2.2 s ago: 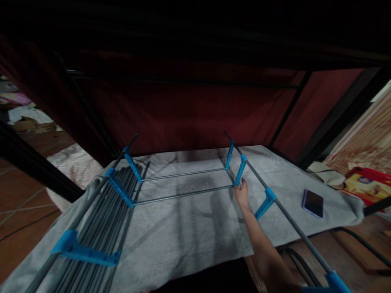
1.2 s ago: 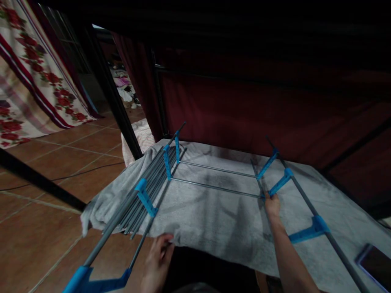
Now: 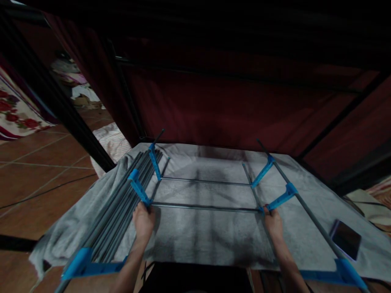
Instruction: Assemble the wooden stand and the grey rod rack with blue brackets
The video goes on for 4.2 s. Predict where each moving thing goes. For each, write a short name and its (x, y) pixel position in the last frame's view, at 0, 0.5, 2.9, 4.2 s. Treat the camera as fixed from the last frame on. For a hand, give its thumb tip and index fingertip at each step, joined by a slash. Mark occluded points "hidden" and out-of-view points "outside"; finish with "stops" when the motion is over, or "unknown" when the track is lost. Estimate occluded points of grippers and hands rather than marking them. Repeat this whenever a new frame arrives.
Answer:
left hand: (149, 207)/(148, 207) (148, 201)/(147, 205) (159, 180)/(158, 175) (159, 179)/(158, 177)
right hand: (265, 209)/(264, 208) (261, 209)/(259, 209) (247, 189)/(252, 184) (245, 188)/(251, 185)

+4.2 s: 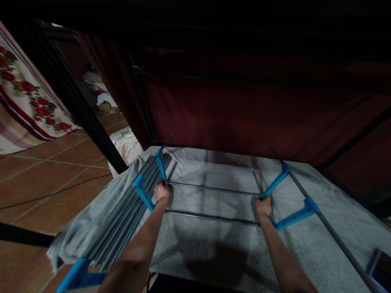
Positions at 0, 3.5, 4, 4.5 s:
grey rod rack with blue brackets: (211, 218) (226, 219) stops
right hand: (258, 198)/(264, 196) (214, 240)/(215, 231) (213, 240)/(214, 229) (250, 227)/(246, 224)

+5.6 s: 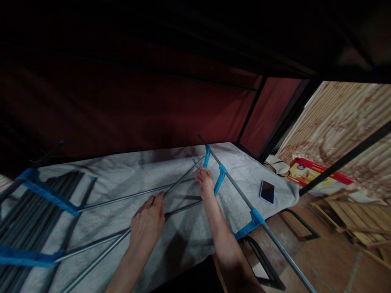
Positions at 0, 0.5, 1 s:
grey rod rack with blue brackets: (166, 215) (156, 217) (145, 218)
grey metal rod: (153, 205) (140, 184) (140, 173)
left hand: (162, 202)/(163, 194) (159, 177)/(161, 173) (157, 170)/(161, 167)

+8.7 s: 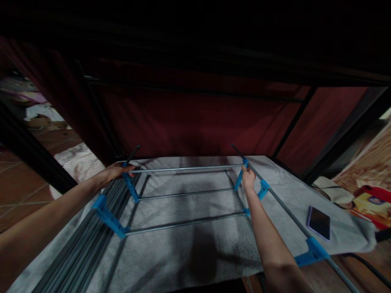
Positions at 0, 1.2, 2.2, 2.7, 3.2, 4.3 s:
right hand: (244, 165)/(242, 166) (208, 206)/(201, 205) (212, 206)/(205, 205) (208, 210)/(200, 208) (208, 210)/(201, 208) (209, 210)/(202, 212)

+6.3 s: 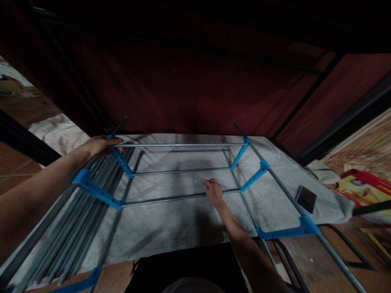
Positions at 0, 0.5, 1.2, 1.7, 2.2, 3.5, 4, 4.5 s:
right hand: (209, 187)/(203, 184) (206, 188)/(199, 189) (209, 188)/(205, 190) (209, 188)/(204, 190) (207, 187)/(200, 185) (207, 189)/(200, 193) (212, 188)/(206, 187) (210, 188)/(203, 188)

